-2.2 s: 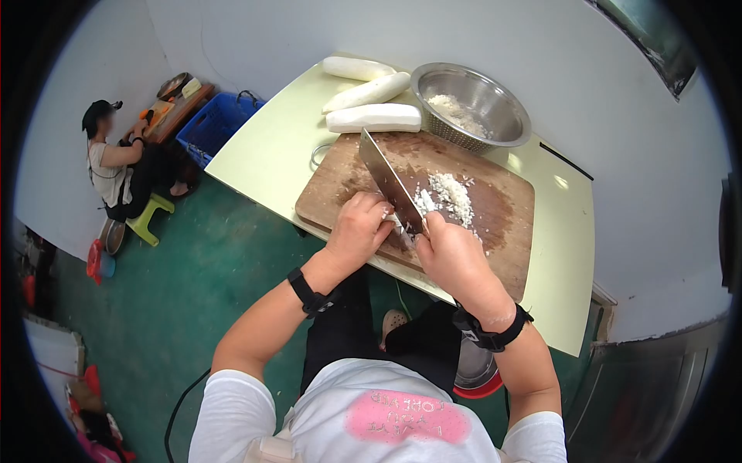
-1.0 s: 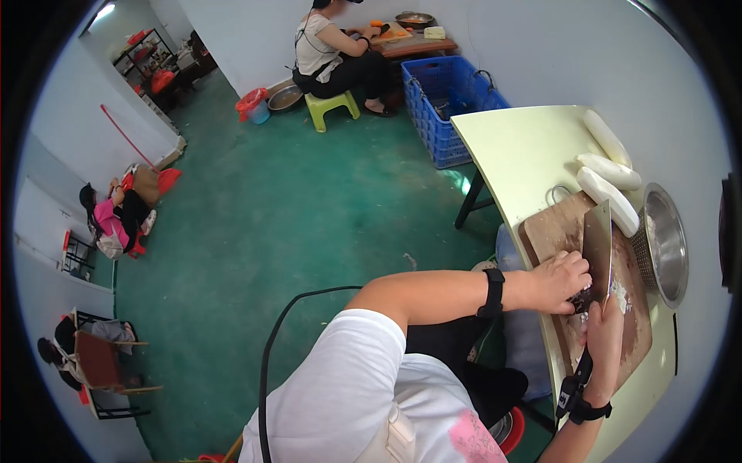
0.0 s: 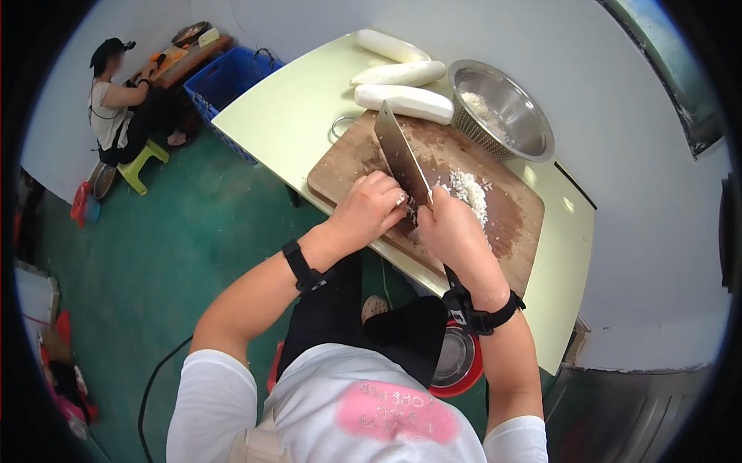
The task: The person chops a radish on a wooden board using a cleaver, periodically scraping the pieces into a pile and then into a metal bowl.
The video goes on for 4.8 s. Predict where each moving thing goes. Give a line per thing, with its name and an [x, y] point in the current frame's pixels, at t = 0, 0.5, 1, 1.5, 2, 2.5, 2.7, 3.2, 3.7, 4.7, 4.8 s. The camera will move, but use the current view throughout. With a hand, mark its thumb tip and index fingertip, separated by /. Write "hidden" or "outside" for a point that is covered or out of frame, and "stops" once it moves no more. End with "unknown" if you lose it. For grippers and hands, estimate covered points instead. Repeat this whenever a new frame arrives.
steel cleaver with black handle: [403, 160] [400, 166] [406, 173] [417, 170] [411, 161] [403, 161] [401, 171] [402, 166] [402, 157] [386, 158] [385, 162]
thin white radish strips: [409, 205] [408, 209] [406, 212] [407, 208] [404, 205] [399, 208] [398, 215] [398, 211] [398, 207] [385, 208] [382, 209]
left hand: [401, 214]/[400, 202] [399, 213]/[399, 205] [398, 211]/[398, 203] [397, 211]/[397, 203] [395, 211]/[394, 203] [390, 211]/[391, 204] [389, 211]/[390, 205] [389, 213]/[391, 206] [389, 214]/[385, 205] [376, 212]/[375, 204] [374, 211]/[373, 203]
right hand: [425, 210]/[435, 213] [422, 217]/[432, 219] [426, 231]/[434, 229] [438, 226]/[444, 226] [429, 216]/[434, 218] [424, 212]/[428, 211] [424, 226]/[431, 226] [424, 220]/[429, 221] [420, 213]/[424, 215] [409, 208]/[413, 210] [409, 213]/[413, 215]

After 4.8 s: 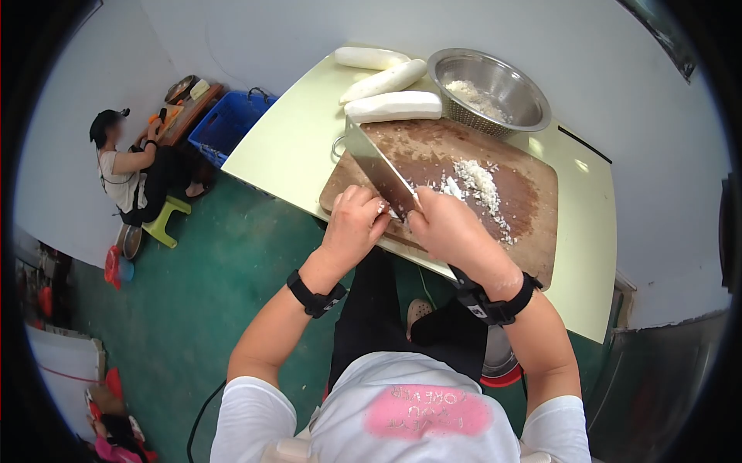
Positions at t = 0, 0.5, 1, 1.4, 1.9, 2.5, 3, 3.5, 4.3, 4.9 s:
steel cleaver with black handle: [381, 170] [370, 172] [375, 171] [380, 187] [398, 212] hidden hidden [454, 162] [471, 172] [455, 175]
pile of diced white radish: [477, 184] [477, 184] [477, 184] [477, 184] [490, 192] [487, 191] [480, 188] [477, 177] stops
thin white radish strips: [392, 214] [388, 212] hidden hidden hidden hidden hidden hidden [454, 205] [456, 210]
left hand: [385, 218]/[382, 211] [381, 216]/[379, 210] [374, 209]/[374, 204] [353, 191]/[353, 188] [457, 181]/[461, 183] [453, 193]/[453, 191] [460, 172]/[459, 170] [413, 138]/[422, 131] [431, 213]/[446, 208] [443, 224]/[453, 213]
right hand: [415, 213]/[421, 213] [405, 211]/[411, 211] [409, 211]/[414, 209] [411, 217]/[414, 213] [424, 234]/[422, 231] [419, 225]/[423, 225] [427, 218]/[432, 216] [480, 203]/[480, 203] [497, 218]/[501, 219] [488, 216]/[491, 215]

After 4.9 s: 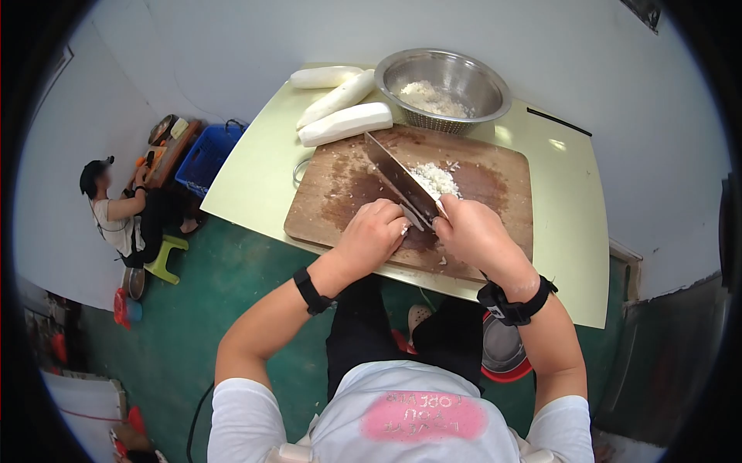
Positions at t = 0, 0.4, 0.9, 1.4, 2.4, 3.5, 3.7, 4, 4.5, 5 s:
steel cleaver with black handle: [402, 184] [395, 189] [400, 163] [411, 158] [432, 171] [387, 174] [386, 175] [386, 178] [375, 174] [373, 179]
left hand: [401, 234]/[408, 222] [409, 241]/[412, 222] [401, 235]/[405, 215] [384, 187]/[398, 186] [406, 217]/[404, 212] [400, 221]/[398, 217] [398, 224]/[397, 219] [397, 224]/[397, 221] stops
right hand: [442, 220]/[448, 218] [434, 228]/[440, 225] [441, 209]/[447, 208] [441, 201]/[437, 205] [462, 222]/[464, 227] [427, 210]/[435, 207] [427, 211]/[435, 207] [425, 212]/[433, 208] [417, 212]/[425, 210] [413, 215]/[421, 213]

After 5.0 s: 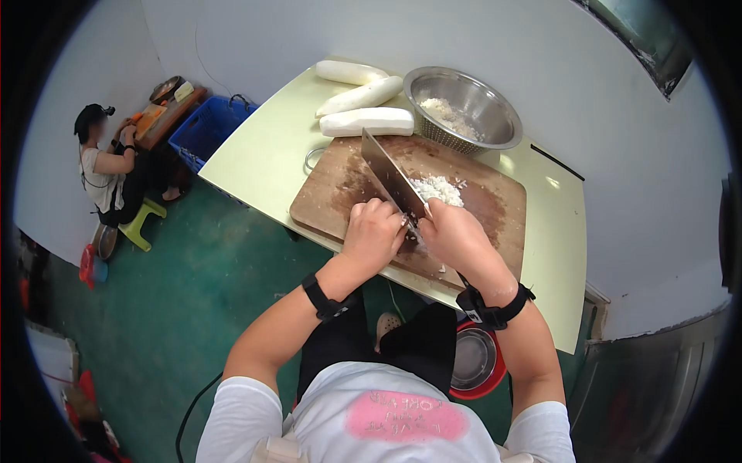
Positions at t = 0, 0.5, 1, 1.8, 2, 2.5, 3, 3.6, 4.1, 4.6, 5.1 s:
steel cleaver with black handle: [394, 179] [390, 177] [386, 183] [424, 178] [416, 176] [417, 178] [443, 170] [435, 191] [424, 190] [467, 189] [512, 225]
left hand: [402, 227]/[402, 223] [399, 226]/[398, 221] [391, 221]/[390, 219] [386, 216]/[385, 214] [387, 216]/[386, 214] [388, 216]/[387, 214] [403, 221]/[405, 211] [424, 224]/[422, 220] [422, 227]/[421, 221] [412, 233]/[409, 225] [441, 223]/[460, 188]
right hand: [427, 221]/[433, 220] [422, 221]/[428, 221] [417, 223]/[423, 224] [456, 214]/[463, 215] [449, 214]/[454, 214] [452, 215]/[456, 214] [472, 221]/[478, 222] [462, 236]/[466, 235] [453, 234]/[456, 234] [481, 241]/[480, 245] [502, 255]/[497, 257]

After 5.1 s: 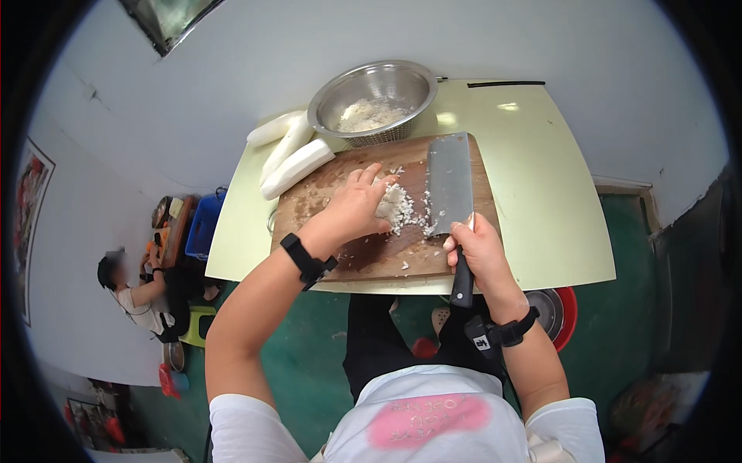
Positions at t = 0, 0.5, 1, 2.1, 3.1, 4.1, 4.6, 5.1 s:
steel cleaver with black handle: [450, 188] [453, 183] [462, 181] [449, 183] [330, 203] [339, 194] [358, 184] [347, 193]
left hand: [384, 223]/[387, 181] [385, 194]/[391, 184] [374, 206]/[380, 198] [360, 228]/[355, 229] [348, 234]/[345, 231] [347, 239]/[342, 238] stops
right hand: [454, 224]/[453, 227] [457, 226]/[456, 229] [461, 224]/[460, 226] [454, 228]/[452, 229] [366, 233]/[377, 229] [376, 222]/[387, 219] [395, 209]/[404, 207] [388, 217]/[397, 213]

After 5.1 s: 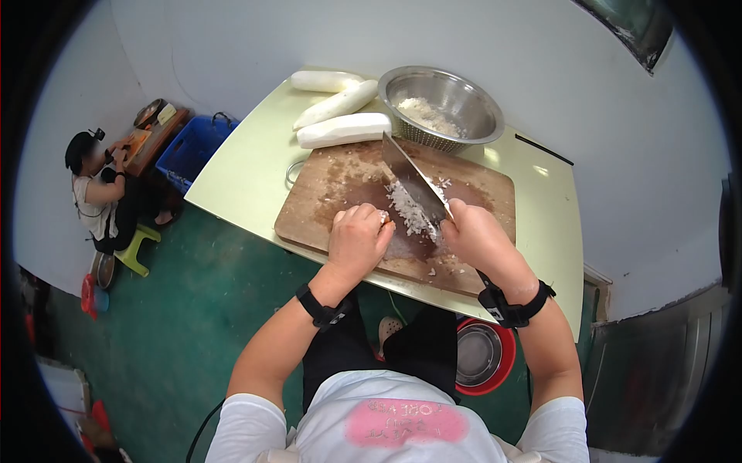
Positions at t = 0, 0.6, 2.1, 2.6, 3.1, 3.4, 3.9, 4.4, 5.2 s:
steel cleaver with black handle: [416, 183] [408, 185] [409, 186] [464, 199] [474, 214] [487, 216] [475, 187] [499, 185] [482, 208]
pile of diced white radish: [412, 205] [412, 205] [412, 205] [412, 205] [412, 205] [412, 205] [412, 205] [412, 205] [434, 211]
left hand: [389, 226]/[383, 222] [389, 225]/[383, 221] [389, 225]/[384, 223] [427, 246]/[421, 196] [454, 265]/[460, 213] [425, 188]/[412, 161] [401, 160]/[450, 166] [394, 168]/[425, 180] [426, 199]/[421, 190]
right hand: [448, 223]/[454, 222] [443, 226]/[449, 227] [443, 229]/[451, 229] [473, 235]/[468, 236] [478, 250]/[472, 249] [501, 256]/[493, 258] [490, 221]/[480, 223] [504, 214]/[499, 217] [497, 253]/[490, 251]

